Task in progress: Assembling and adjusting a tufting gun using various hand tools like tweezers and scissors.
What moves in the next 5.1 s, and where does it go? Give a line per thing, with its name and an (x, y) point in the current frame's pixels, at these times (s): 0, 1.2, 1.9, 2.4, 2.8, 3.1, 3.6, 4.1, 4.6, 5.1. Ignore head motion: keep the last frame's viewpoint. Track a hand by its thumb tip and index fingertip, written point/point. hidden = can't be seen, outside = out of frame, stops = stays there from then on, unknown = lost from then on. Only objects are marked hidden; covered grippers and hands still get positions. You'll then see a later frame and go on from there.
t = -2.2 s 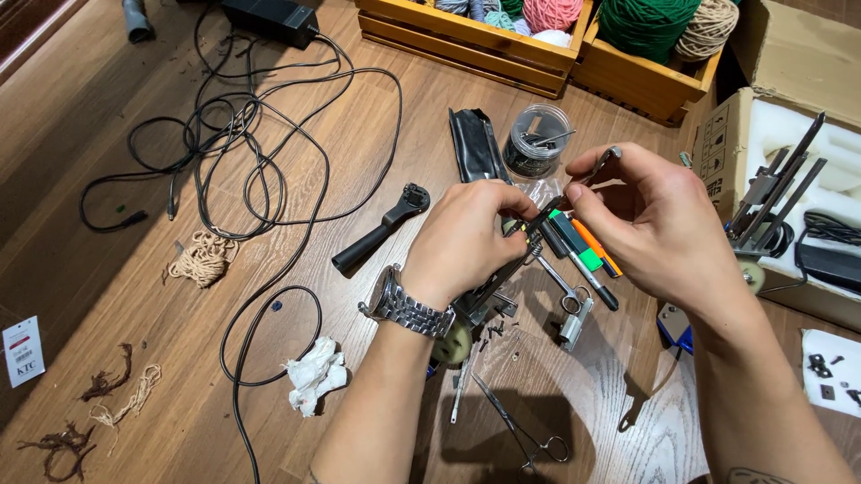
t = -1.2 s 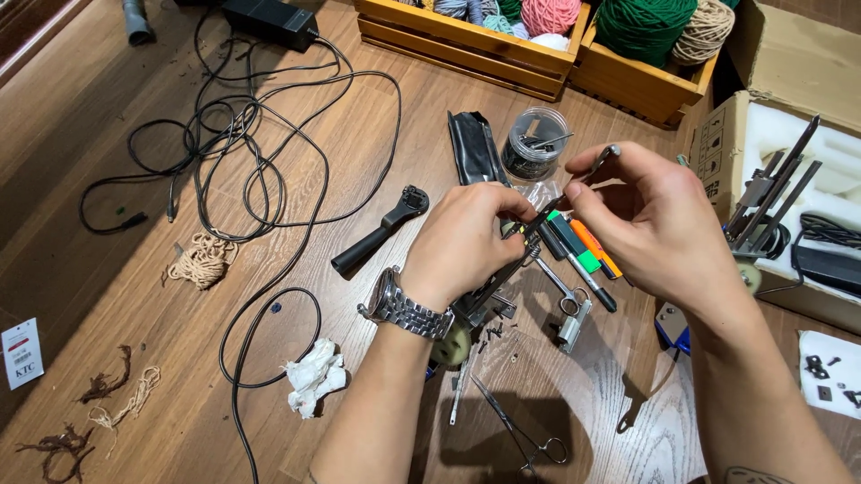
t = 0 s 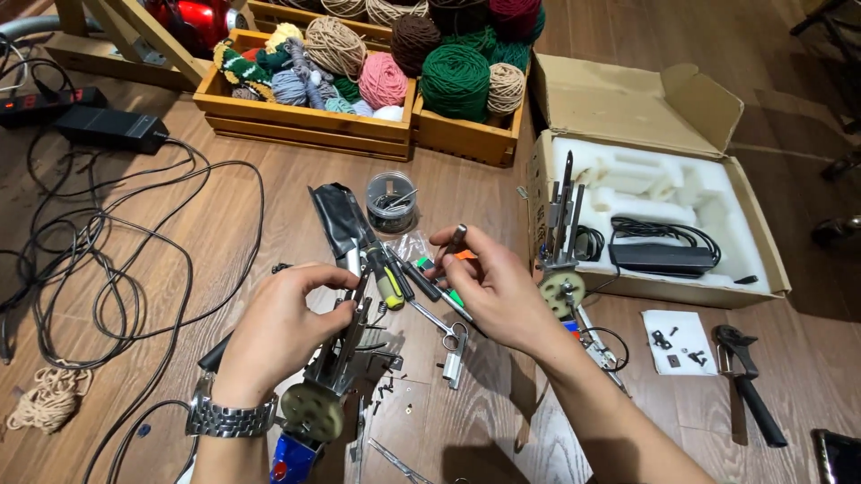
blue tufting gun with loose connecting rod: (316, 403) (310, 419) (313, 420) (311, 421) stops
metal tweezers: (449, 247) (390, 248) (388, 245) (384, 242) (397, 257) (407, 274) (376, 350) (347, 375) (369, 364) (368, 357)
left hand: (348, 306)/(360, 283) (347, 306)/(358, 286) (351, 302)/(364, 281) (352, 304)/(363, 281) (353, 303)/(363, 282) (358, 298)/(366, 279) (360, 298)/(344, 305) (358, 291)/(353, 300) (358, 297)/(366, 285) (357, 297)/(354, 302)
right hand: (449, 263)/(434, 243) (385, 259)/(371, 251) (379, 261)/(371, 261) (376, 258)/(367, 256) (386, 278)/(378, 260) (399, 287)/(392, 277) (386, 350)/(361, 341) (358, 384)/(337, 361) (356, 361)/(347, 344) (351, 354)/(349, 345)

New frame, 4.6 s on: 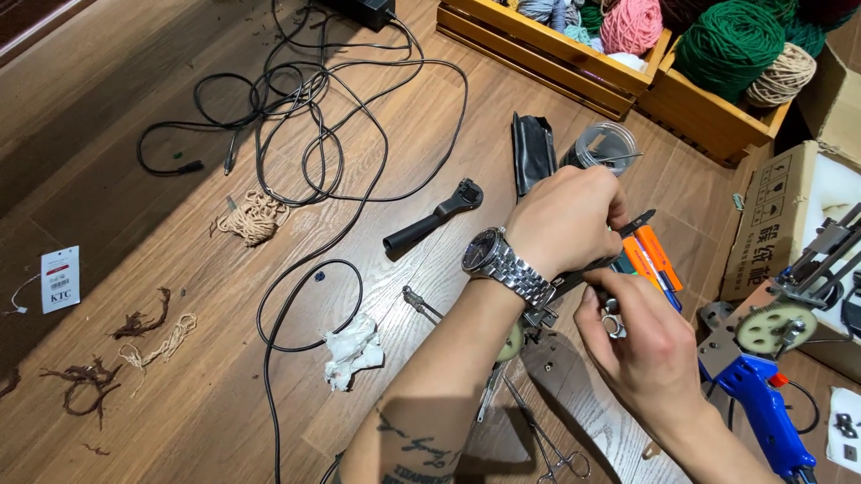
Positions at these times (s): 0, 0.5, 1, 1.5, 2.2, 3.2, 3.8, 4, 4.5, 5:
metal tweezers: (608, 307) (605, 299) (558, 293) (562, 293) (572, 292) (571, 291) (571, 290) (572, 290) (575, 294) (583, 299)
right hand: (591, 298)/(590, 278) (586, 289)/(584, 279) (561, 301)/(558, 266) (563, 307)/(569, 271) (572, 303)/(574, 268) (567, 304)/(576, 269) (567, 306)/(580, 269) (568, 305)/(581, 270) (570, 308)/(571, 276) (581, 314)/(577, 275)

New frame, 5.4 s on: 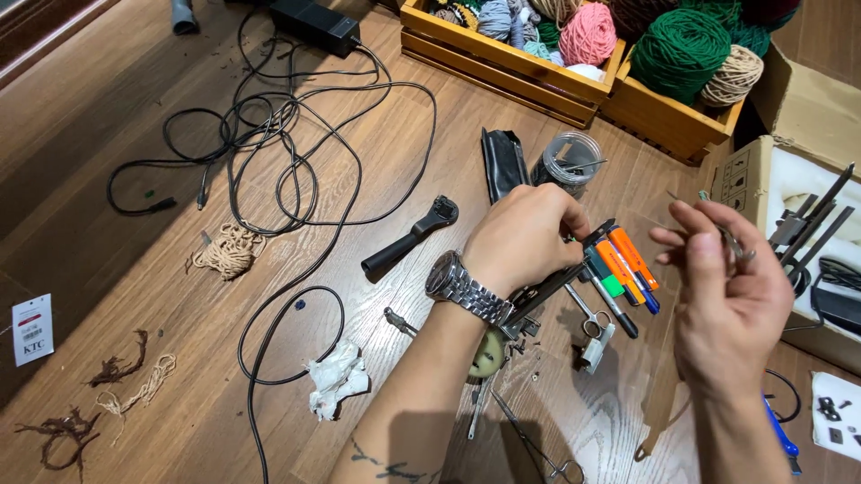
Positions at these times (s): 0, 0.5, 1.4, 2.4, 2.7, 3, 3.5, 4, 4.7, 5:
blue tufting gun with loose connecting rod: (488, 350) (488, 350) (490, 349) (490, 349) (489, 348) (488, 348) (487, 348) (488, 347) (496, 343) (506, 347)
metal tweezers: (716, 231) (677, 207) (655, 204) (660, 197) (655, 196) (652, 196) (655, 192) (660, 192) (604, 340) (565, 398)
right hand: (700, 236)/(698, 208) (670, 206)/(661, 199) (641, 209)/(630, 213) (644, 199)/(633, 208) (639, 198)/(628, 211) (635, 201)/(624, 210) (638, 192)/(627, 212) (648, 193)/(640, 202) (618, 335)/(605, 337) (566, 410)/(565, 383)

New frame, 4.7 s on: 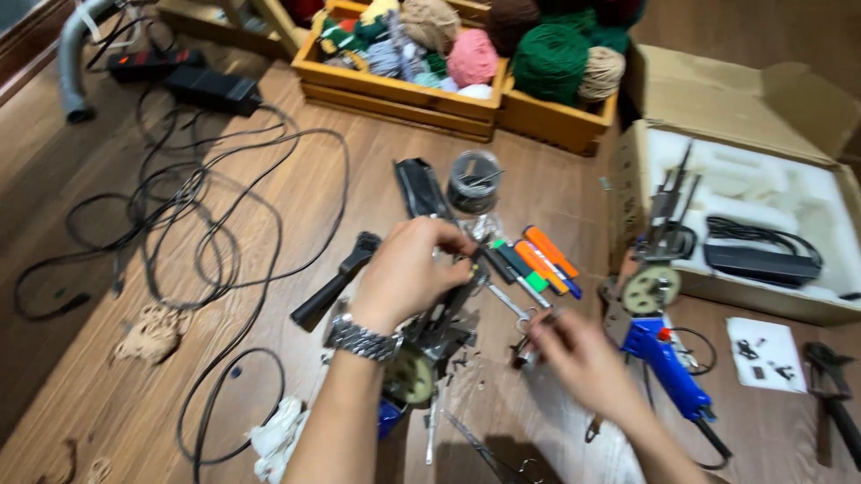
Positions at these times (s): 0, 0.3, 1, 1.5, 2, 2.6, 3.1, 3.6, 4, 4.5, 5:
blue tufting gun with loose connecting rod: (412, 371) (420, 373) (446, 377) (455, 378) (435, 375) (422, 377) (417, 378) (419, 379) (423, 382) (420, 379) (413, 378)
metal tweezers: (530, 339) (512, 401) (510, 415) (509, 426) stops
left hand: (465, 267)/(472, 251) (468, 270)/(474, 258) (474, 269)/(473, 264) (475, 271)/(470, 270) (477, 271)/(474, 259) (476, 271)/(472, 263) (459, 273)/(469, 260) (468, 275)/(468, 237) (480, 276)/(479, 210) (471, 275)/(463, 215) (468, 272)/(456, 219)
right hand: (534, 332)/(526, 336) (510, 414)/(507, 387) (522, 432)/(521, 407) (532, 383)/(523, 372) (502, 244)/(487, 240) (460, 264)/(462, 246) (454, 260)/(457, 243) (453, 240)/(463, 207) (473, 222)/(461, 194) (494, 257)/(484, 249) (466, 266)/(478, 265)

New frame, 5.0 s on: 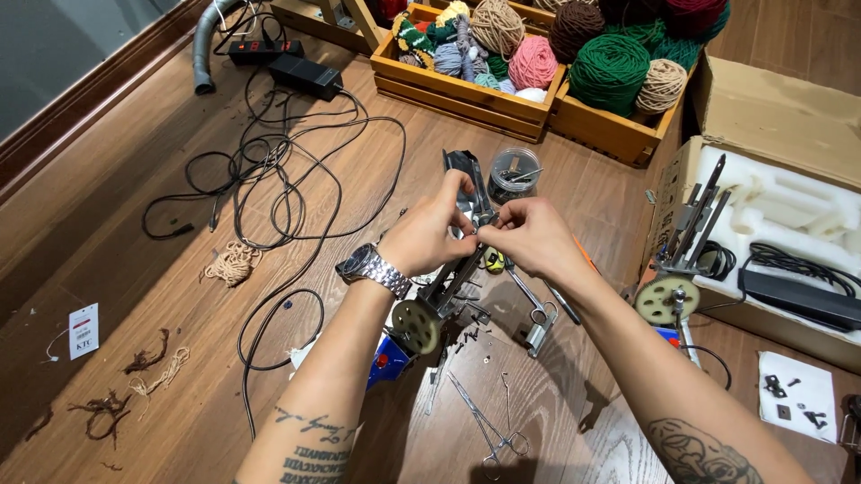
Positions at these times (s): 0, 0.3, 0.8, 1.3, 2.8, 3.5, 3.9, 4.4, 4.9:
blue tufting gun with loose connecting rod: (417, 324) (416, 325) (409, 327) (407, 328) (356, 329) (371, 382) (370, 374) stops
tiny metal nut: hidden hidden hidden hidden hidden hidden hidden (567, 367) (544, 363)
left hand: (477, 244)/(474, 196) (474, 241)/(465, 190) (318, 283)/(327, 255) (312, 369)/(324, 357) (291, 351)/(312, 357) (297, 349)/(269, 344) (278, 331)/(246, 328) (269, 338)/(240, 327) (273, 333)/(244, 323)
right hand: (479, 240)/(491, 242) (481, 235)/(493, 238) (478, 238)/(492, 239) (485, 230)/(499, 236) (337, 238)/(361, 237) (516, 359)/(523, 362) (526, 371)/(532, 379) (576, 378)/(571, 358) (548, 376)/(545, 357)

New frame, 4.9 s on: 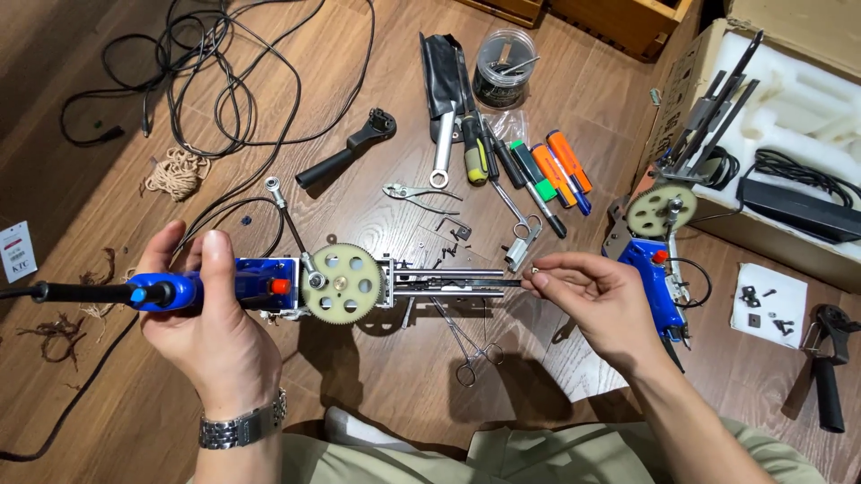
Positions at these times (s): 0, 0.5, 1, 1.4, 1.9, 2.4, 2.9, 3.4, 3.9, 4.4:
blue tufting gun with loose connecting rod: (342, 284) (397, 244) (389, 248) (407, 240) (441, 245) (433, 246) (401, 238) (344, 247) (320, 251) (311, 258)
tiny metal nut: (533, 272) (580, 248) (601, 227) (630, 217) (655, 213) (629, 219) (606, 228) (469, 282) stops
left hand: (212, 239)/(176, 228) (261, 180)/(226, 171) (258, 184)/(230, 176) (284, 172)/(266, 164) (324, 177)/(297, 174) (316, 184)/(276, 174) (270, 175)/(227, 175) (190, 203)/(141, 200) (163, 217)/(120, 215) (163, 220)/(117, 218)
right hand: (536, 285)/(534, 265) (585, 259)/(583, 241) (601, 236)/(598, 222) (632, 225)/(629, 211) (656, 226)/(656, 206) (631, 232)/(631, 213) (612, 233)/(611, 218) (470, 298)/(466, 294) (465, 300)/(460, 286) (472, 378)/(485, 358)

